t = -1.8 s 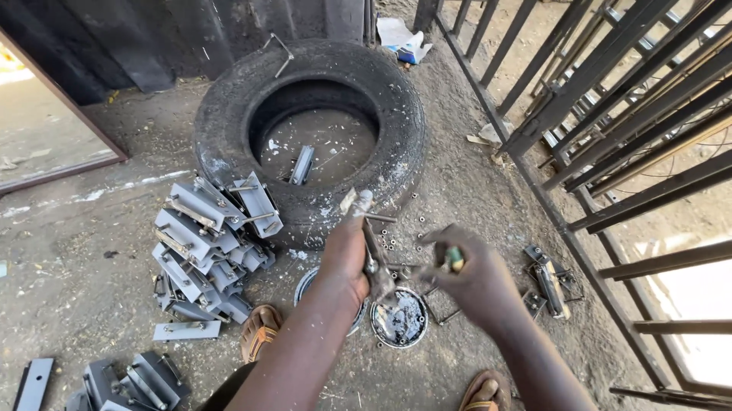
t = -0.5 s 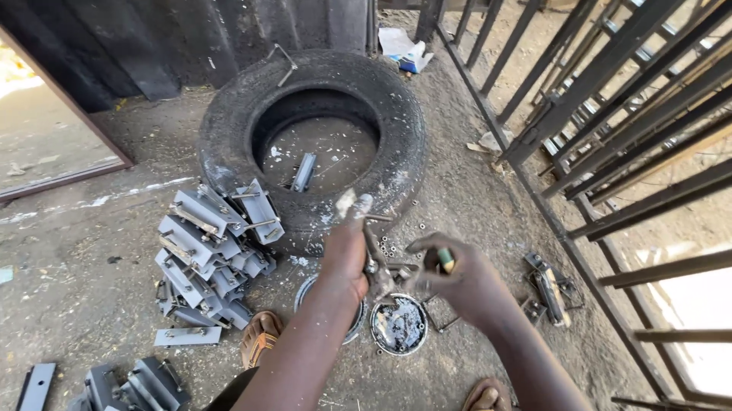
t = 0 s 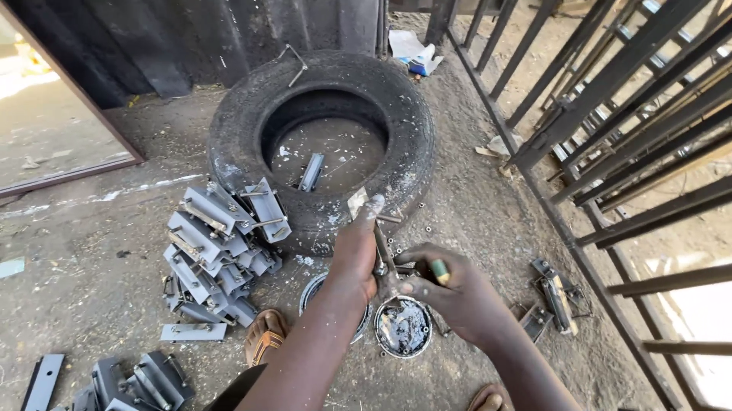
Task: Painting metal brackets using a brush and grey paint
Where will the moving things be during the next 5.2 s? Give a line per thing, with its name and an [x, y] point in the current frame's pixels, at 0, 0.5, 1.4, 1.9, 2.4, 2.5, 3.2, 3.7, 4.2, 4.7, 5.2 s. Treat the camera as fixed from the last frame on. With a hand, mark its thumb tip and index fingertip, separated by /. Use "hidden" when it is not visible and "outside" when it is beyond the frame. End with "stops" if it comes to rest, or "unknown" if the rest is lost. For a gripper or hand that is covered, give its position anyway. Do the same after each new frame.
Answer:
paint brush with green-tipped handle: [441, 275] [456, 315] [444, 318] [453, 314] [459, 305] [456, 312] [495, 287] [506, 263] [514, 259] [512, 284] [495, 301]
rusty unpainted angle bracket: [373, 243] [373, 251] [380, 251] [378, 246] [376, 247] [375, 248] [415, 269] [430, 245] [431, 247] [438, 249] [445, 254]
flat metal bar with two bolts: [383, 245] [384, 254] [390, 255] [388, 248] [387, 249] [385, 250] [423, 280] hidden hidden hidden hidden
left hand: [375, 198]/[368, 228] [376, 203]/[366, 230] [383, 201]/[378, 231] [377, 195]/[368, 219] [376, 193]/[365, 221] [375, 191]/[355, 214] [440, 223]/[422, 224] [447, 242]/[417, 229] [454, 245]/[420, 232] [462, 255]/[433, 251] [470, 260]/[442, 249]
right hand: [403, 286]/[399, 262] [408, 287]/[396, 268] [406, 278]/[397, 288] [404, 280]/[426, 293] [410, 271]/[429, 293] [408, 281]/[421, 297] [464, 240]/[464, 247] [475, 260]/[462, 244] [481, 250]/[466, 232] [478, 238]/[466, 230] [469, 237]/[465, 254]

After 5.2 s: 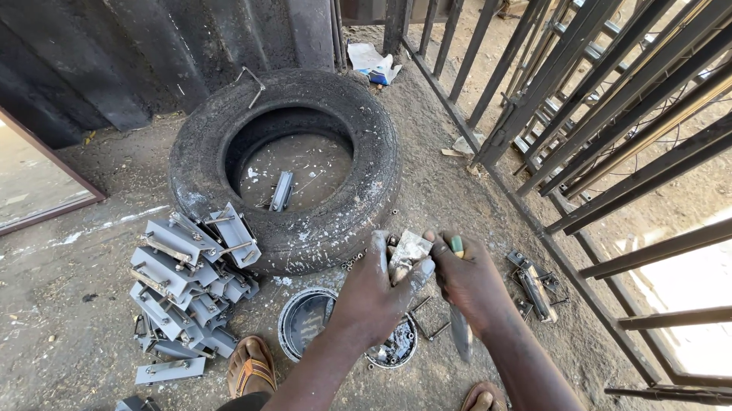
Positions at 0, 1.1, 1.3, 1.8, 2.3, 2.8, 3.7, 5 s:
paint brush with green-tipped handle: [460, 299] [454, 297] [454, 295] [466, 304] [455, 303] [456, 300] [452, 299] [446, 291]
rusty unpainted angle bracket: [406, 258] [403, 257] [402, 258] [409, 259] [409, 263] [410, 261] [411, 263] [368, 260]
left hand: [429, 261]/[405, 253] [425, 258]/[386, 240] [426, 260]/[405, 245] [432, 259]/[395, 242] [438, 259]/[401, 240] [434, 263]/[405, 250] [437, 262]/[380, 243] [363, 238]/[364, 232]
right hand: [429, 239]/[427, 256] [428, 247]/[432, 254] [436, 250]/[430, 240] [442, 238]/[435, 246] [425, 247]/[424, 250] [429, 253]/[434, 254] [435, 257]/[435, 244] [431, 259]/[431, 258]

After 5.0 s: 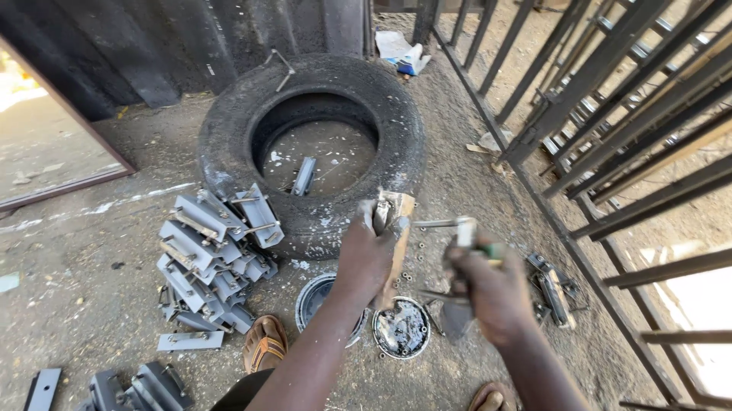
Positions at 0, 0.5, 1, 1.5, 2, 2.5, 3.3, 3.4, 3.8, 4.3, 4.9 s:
paint brush with green-tipped handle: [471, 285] [440, 263] [459, 264] [462, 264] [465, 299] [449, 309] [441, 314] [440, 315] [439, 324] [443, 315] [408, 327]
rusty unpainted angle bracket: [392, 249] [414, 256] [426, 243] [429, 222] [406, 246] [408, 253] [407, 257] [407, 255] [413, 256] [349, 227] [357, 243]
flat metal bar with two bolts: [463, 260] [438, 253] [437, 250] [432, 249] [445, 269] [430, 274] [420, 285] [423, 286] [432, 292] [428, 297] [410, 334]
flat metal bar with two bolts: hidden hidden hidden [418, 206] [385, 252] [383, 256] [382, 264] [384, 265] [387, 271] [345, 255] [348, 269]
left hand: [390, 227]/[390, 220] [402, 246]/[416, 242] [415, 243]/[418, 222] [417, 238]/[415, 237] [382, 226]/[402, 218] [365, 199]/[403, 215] [381, 194]/[403, 213] [377, 192]/[402, 212] [395, 202]/[406, 209] [323, 196]/[338, 207] [336, 202]/[344, 216]
right hand: [458, 252]/[457, 251] [412, 265]/[422, 267] [422, 263]/[424, 262] [420, 251]/[425, 251] [433, 249]/[442, 267] [418, 257]/[423, 277] [418, 261]/[416, 267] [421, 260]/[422, 265] [432, 261]/[426, 255] [424, 276]/[424, 286] [404, 291]/[401, 298]

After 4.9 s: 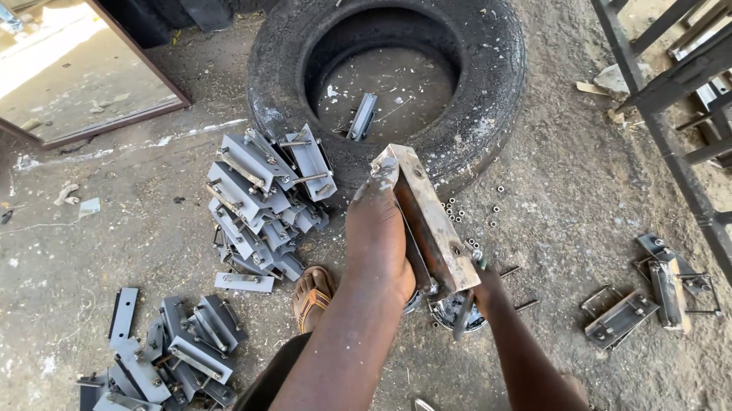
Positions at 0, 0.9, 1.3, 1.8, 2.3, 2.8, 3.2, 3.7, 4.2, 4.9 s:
paint brush with green-tipped handle: [468, 299] [546, 290] [586, 369] [705, 372] [688, 408] [666, 380] [566, 339] [544, 300] [544, 328] [546, 399]
rusty unpainted angle bracket: [429, 220] [445, 230] [470, 277] [531, 332] [533, 314] [514, 295] [495, 284] [499, 265] [508, 261] [493, 293]
flat metal bar with two bolts: [476, 322] [442, 356] stops
flat metal bar with two bolts: [414, 253] [420, 247] [487, 267] [542, 326] [560, 306] [532, 298] [512, 287] [485, 267] [484, 284] [483, 307]
left hand: [406, 160]/[414, 180] [408, 174]/[438, 201] [482, 216]/[521, 211] [576, 275]/[601, 258] [550, 245]/[601, 236] [509, 235]/[547, 206] [490, 231]/[521, 230] [465, 215]/[460, 179] [496, 233]/[477, 203] [464, 201]/[452, 195]
right hand: [468, 259]/[462, 265] [528, 227]/[508, 248] [549, 292]/[553, 320] [626, 306]/[621, 268] [694, 362]/[653, 285] [630, 300]/[618, 295] [493, 316]/[485, 312] [511, 303]/[528, 248] [506, 305]/[509, 268] [491, 300]/[481, 273]

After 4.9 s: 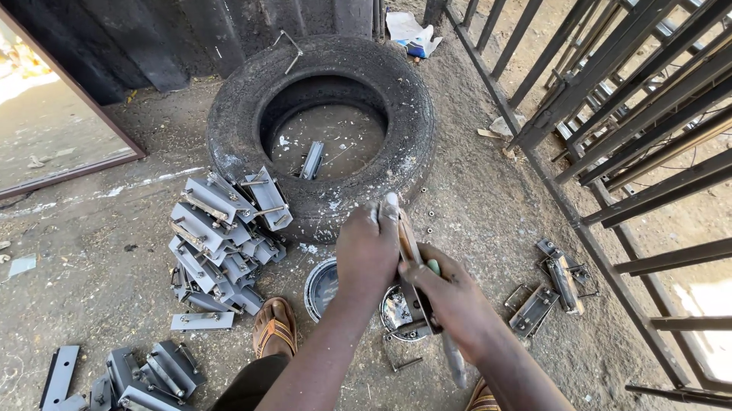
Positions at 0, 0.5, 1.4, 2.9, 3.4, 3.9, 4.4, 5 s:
paint brush with green-tipped handle: [446, 325] [490, 324] [471, 311] hidden [498, 292] hidden hidden [517, 309]
rusty unpainted angle bracket: [412, 268] [446, 264] [457, 255] [489, 227] [509, 224] [500, 241] [502, 236] [492, 247]
flat metal bar with two bolts: [406, 280] [435, 273] [447, 257] [463, 321] [415, 293] [433, 279] [419, 274] [429, 267]
left hand: [387, 209]/[381, 208] [465, 325]/[412, 230] [447, 304]/[430, 234] [485, 325]/[469, 326] [421, 221]/[414, 223] [432, 224]/[449, 241] [412, 223]/[433, 236] [446, 242]/[436, 231]
right hand: [404, 263]/[401, 253] [443, 239]/[448, 236] [454, 228]/[444, 238] [515, 210]/[523, 207] [537, 167]/[506, 188] [509, 169]/[494, 204] [521, 172]/[508, 204] [504, 191]/[493, 224]

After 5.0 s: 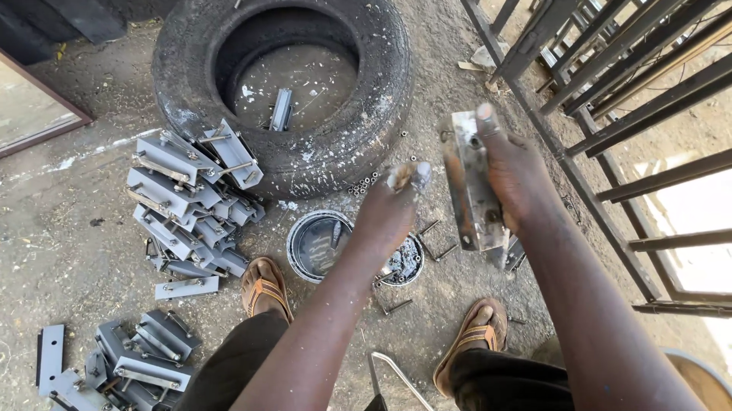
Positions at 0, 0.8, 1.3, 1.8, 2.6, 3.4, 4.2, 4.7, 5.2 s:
paint brush with green-tipped handle: [499, 245] [420, 237] [432, 196] [380, 175] [335, 220] [340, 225] [363, 240] [410, 156] [412, 138]
rusty unpainted angle bracket: [471, 183] [401, 181] [271, 138] [281, 124] [118, 93] [166, 101] [199, 98] [266, 128] [358, 157]
flat metal bar with two bolts: [406, 211] [371, 256] stops
left hand: [422, 182]/[413, 173] [388, 194]/[392, 204] [278, 155]/[285, 152] [272, 141]/[273, 152] [121, 121]/[146, 113] [152, 124]/[183, 115] [190, 127]/[223, 112] [236, 147]/[269, 160] [315, 171]/[310, 184]
right hand: [483, 118]/[472, 157] [424, 145]/[422, 168] [465, 138]/[437, 172] [384, 170]/[390, 168] [332, 221]/[339, 211] [324, 236]/[337, 243] [355, 243]/[359, 252] [430, 149]/[420, 155] [423, 138]/[424, 131]

